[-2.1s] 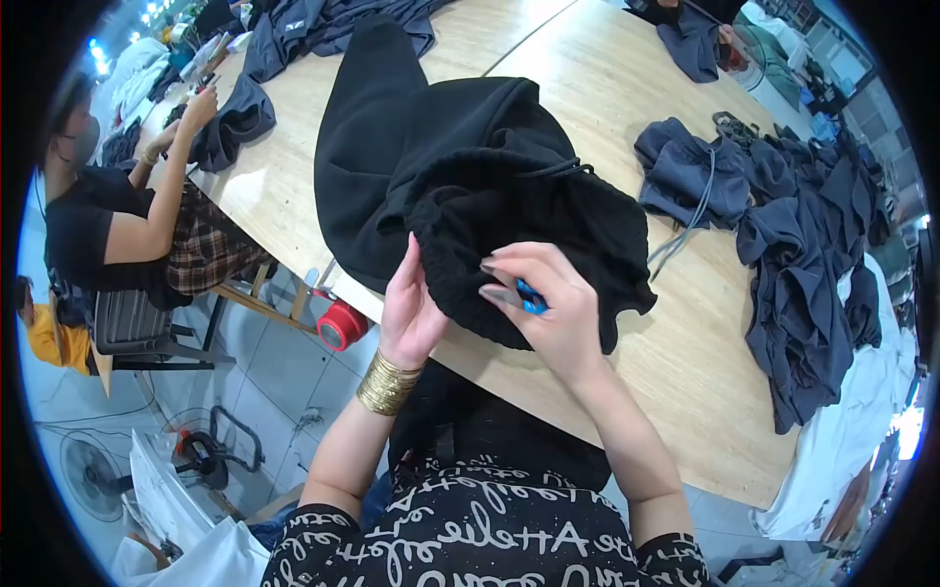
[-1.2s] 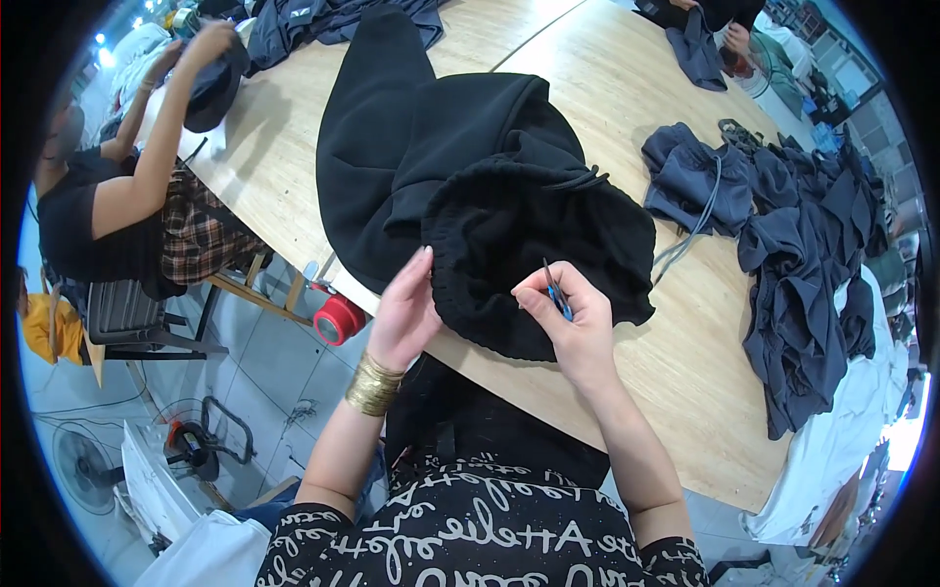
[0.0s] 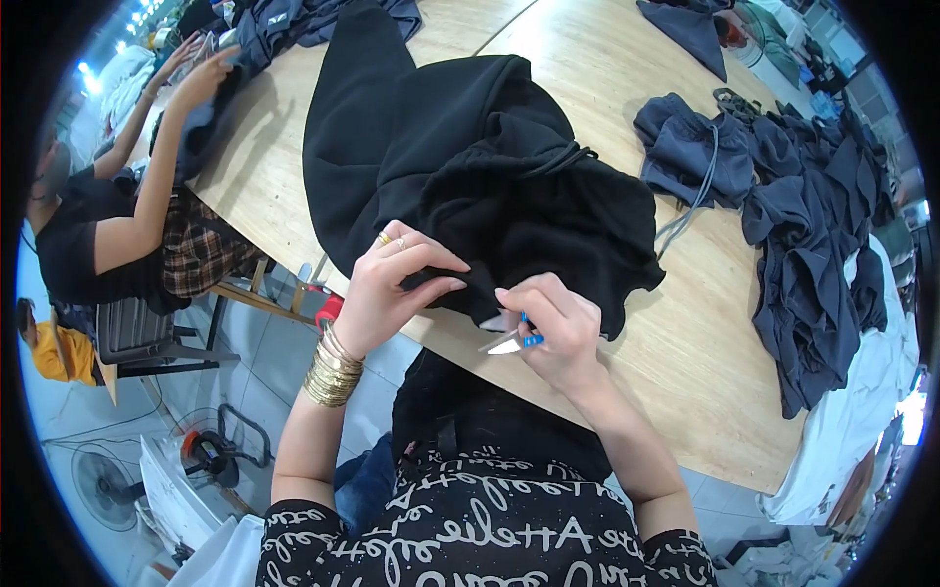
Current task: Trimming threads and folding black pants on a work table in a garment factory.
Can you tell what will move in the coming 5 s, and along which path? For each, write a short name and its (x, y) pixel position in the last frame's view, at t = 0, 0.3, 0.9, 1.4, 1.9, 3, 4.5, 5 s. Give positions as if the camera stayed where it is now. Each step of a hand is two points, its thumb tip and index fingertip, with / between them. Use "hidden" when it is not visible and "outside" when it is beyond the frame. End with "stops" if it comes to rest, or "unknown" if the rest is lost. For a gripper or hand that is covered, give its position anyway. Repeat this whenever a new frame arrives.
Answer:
black drawstring pants: (463, 176) (464, 182) (463, 186) (463, 187) (460, 190) (460, 194) (654, 270) (680, 302)
blue thread snips: (517, 339) (517, 362) (533, 307) (494, 290) (495, 282) (501, 323) (845, 320) (835, 356)
left hand: (451, 284)/(451, 266) (458, 295)/(463, 273) (467, 282)/(458, 284) (454, 288)/(443, 288) (457, 312)/(451, 305) (463, 300)/(458, 300) (714, 201)/(731, 210) (740, 342)/(734, 304)
right hand: (513, 314)/(507, 295) (520, 334)/(513, 309) (509, 326)/(538, 292) (478, 314)/(482, 306) (478, 305)/(485, 310) (491, 333)/(516, 324) (809, 310)/(819, 292) (813, 344)/(812, 342)

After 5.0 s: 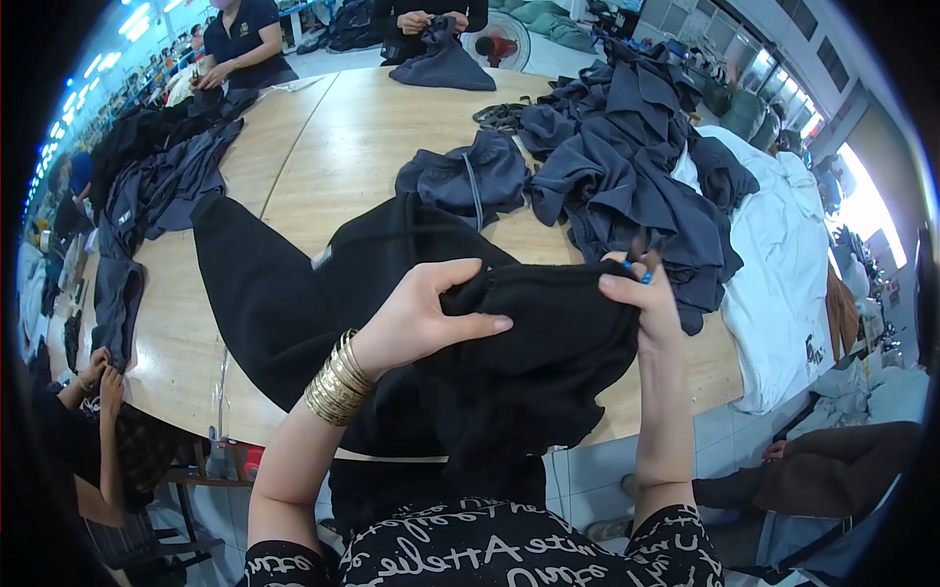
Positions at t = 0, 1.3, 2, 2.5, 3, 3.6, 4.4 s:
black drawstring pants: (426, 330) (404, 312) (394, 316) (396, 321) (401, 316) (415, 323) (384, 353)
blue thread snips: (637, 264) (639, 326) (582, 315) (569, 305) (586, 300) (570, 307) (608, 307)
left hand: (503, 327)/(490, 298) (509, 347)/(489, 321) (518, 318)/(512, 262) (523, 311)/(522, 295) (522, 298)/(520, 293) (533, 296)/(529, 300) (362, 243)/(374, 268)
right hand: (599, 274)/(604, 271) (601, 336)/(602, 307) (552, 312)/(558, 300) (543, 310)/(552, 298) (569, 308)/(589, 294) (559, 319)/(579, 304) (579, 334)/(587, 301)

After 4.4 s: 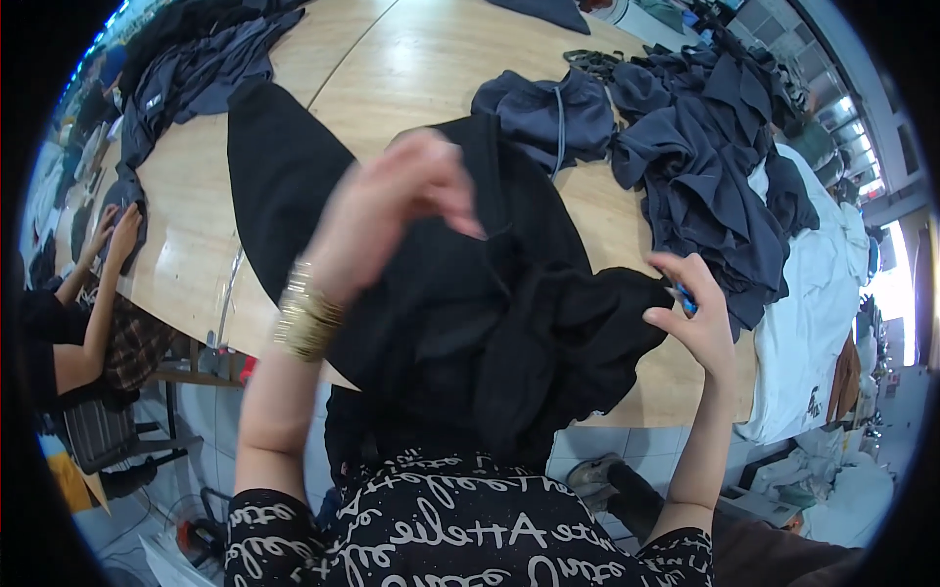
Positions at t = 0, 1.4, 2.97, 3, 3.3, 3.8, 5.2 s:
black drawstring pants: (433, 286) (428, 223) (433, 76) (434, 90) (399, 136) (436, 118) (401, 247)
blue thread snips: (681, 295) (786, 66) outside outside (685, 43) (774, 39) (510, 200)
left hand: (440, 149)/(447, 182) (491, 422)/(489, 375) (191, 7)/outside (218, 7)/outside (164, 72)/(187, 57) (189, 11)/(167, 44) (380, 229)/(385, 213)
right hand: (646, 315)/(660, 281) (756, 55)/(737, 17) outside outside (683, 84)/(633, 8) (760, 70)/(784, 77) (472, 193)/(482, 189)

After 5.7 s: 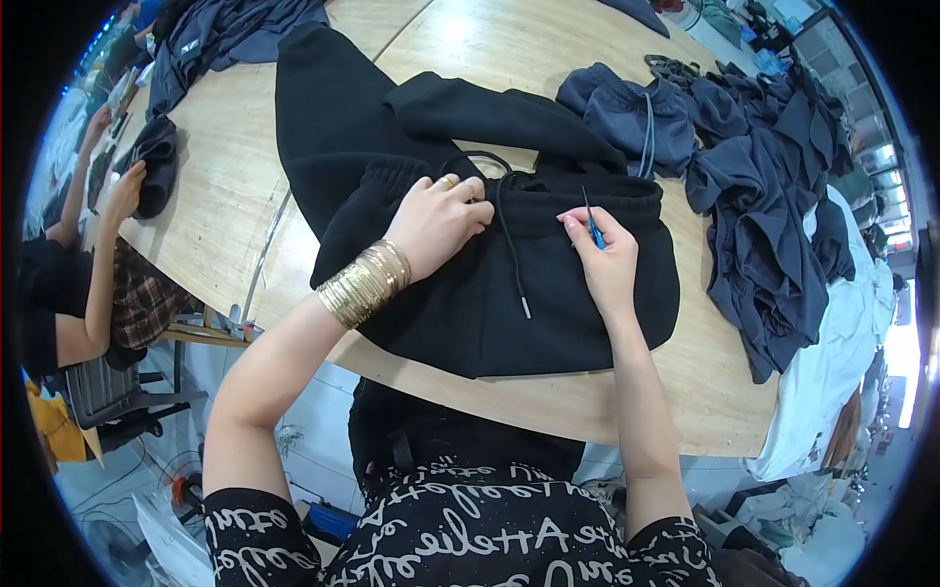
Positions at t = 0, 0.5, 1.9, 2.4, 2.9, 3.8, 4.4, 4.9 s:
black drawstring pants: (477, 242) (478, 231) (453, 221) (453, 223) (454, 216) (467, 230) stops
blue thread snips: (592, 225) (608, 227) (524, 266) (518, 271) (644, 243) (570, 251) (575, 246) (575, 237)
left hand: (475, 227)/(479, 220) (464, 205)/(462, 206) (462, 250)/(456, 247) (461, 255)/(458, 251) (314, 322)/(301, 331) (502, 193)/(478, 213) (508, 194)/(484, 213) (510, 196)/(487, 223)
right hand: (568, 222)/(565, 219) (581, 218)/(578, 215) (515, 274)/(553, 268) (510, 280)/(552, 274) (619, 252)/(640, 254) (540, 250)/(548, 257) (527, 246)/(553, 228) (528, 242)/(534, 227)

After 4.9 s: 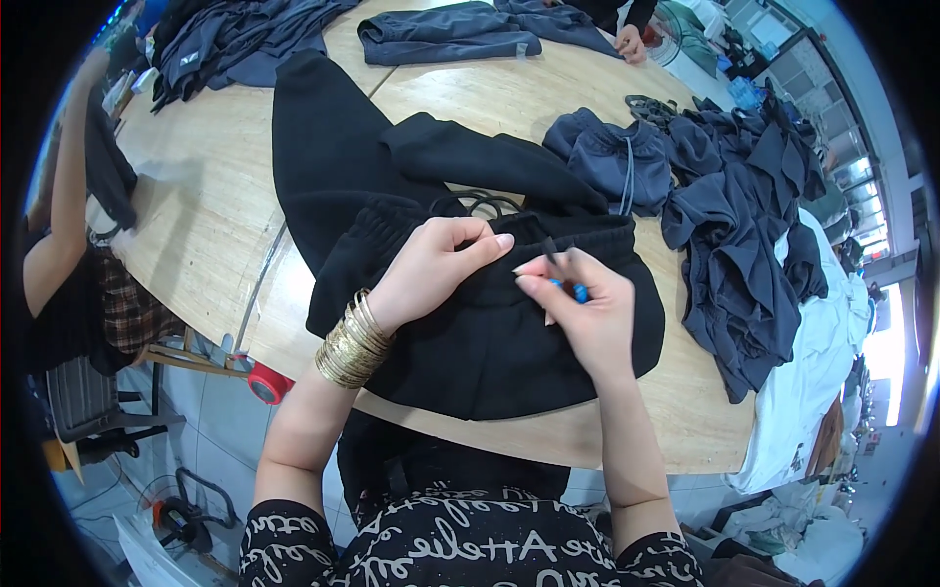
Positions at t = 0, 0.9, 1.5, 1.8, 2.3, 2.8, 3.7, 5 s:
black drawstring pants: (463, 271) (461, 266) (460, 271) (459, 272) (462, 273) (460, 272) (473, 278) (481, 279)
blue thread snips: (566, 279) (578, 388) (552, 291) (557, 296) (524, 295) (537, 290) (611, 313) (647, 335)
left hand: (506, 240)/(483, 264) (500, 233)/(487, 258) (499, 235)/(482, 264) (506, 236)/(491, 267) (514, 236)/(504, 267) (509, 236)/(501, 267) (560, 275)/(538, 285) (551, 317)/(576, 298)
right hand: (523, 283)/(529, 270) (543, 416)/(556, 407) (510, 285)/(523, 276) (531, 310)/(558, 280) (508, 313)/(537, 286) (506, 310)/(533, 273) (565, 305)/(574, 291) (612, 327)/(617, 318)

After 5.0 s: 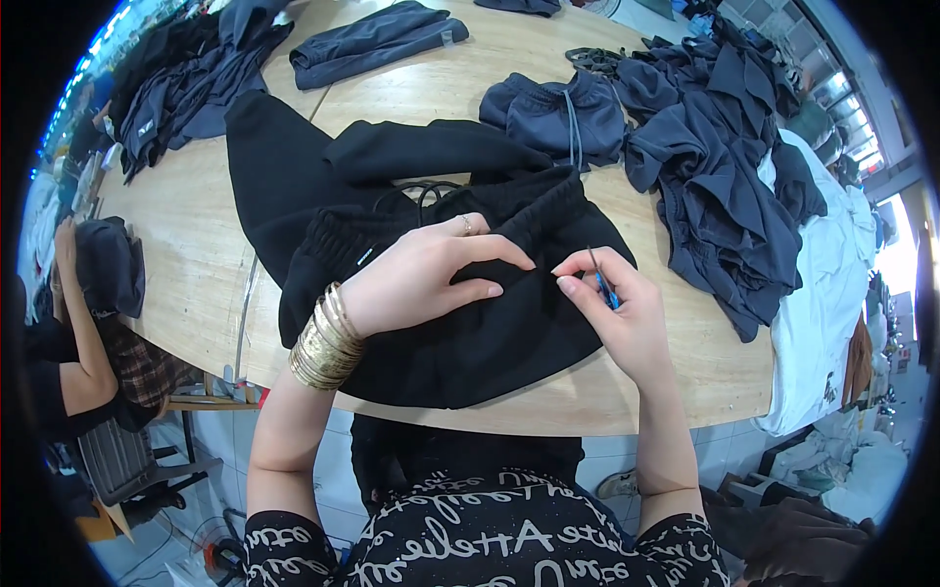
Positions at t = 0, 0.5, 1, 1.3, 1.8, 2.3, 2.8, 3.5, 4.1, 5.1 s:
black drawstring pants: (433, 264) (429, 262) (425, 261) (426, 261) (426, 260) (434, 258) (422, 208) (432, 265) (422, 273) (517, 321)
blue thread snips: (605, 285) (564, 268) (539, 267) (522, 266) (520, 273) (704, 218) (740, 162) (663, 303) (689, 272) (752, 311)
left hand: (494, 286)/(516, 262) (474, 252)/(476, 241) (485, 260)/(477, 253) (487, 262)/(478, 256) (492, 274)/(482, 267) (245, 254)/(243, 242) (207, 227)/(190, 199) (276, 364)/(278, 355) (325, 357)/(326, 339) (472, 426)/(477, 417)
right hand: (564, 284)/(568, 274) (548, 290)/(571, 256) (532, 280)/(554, 262) (518, 280)/(541, 259) (522, 287)/(545, 267) (668, 209)/(674, 206) (707, 162)/(706, 148) (653, 308)/(650, 296) (658, 265)/(672, 274) (739, 328)/(739, 315)

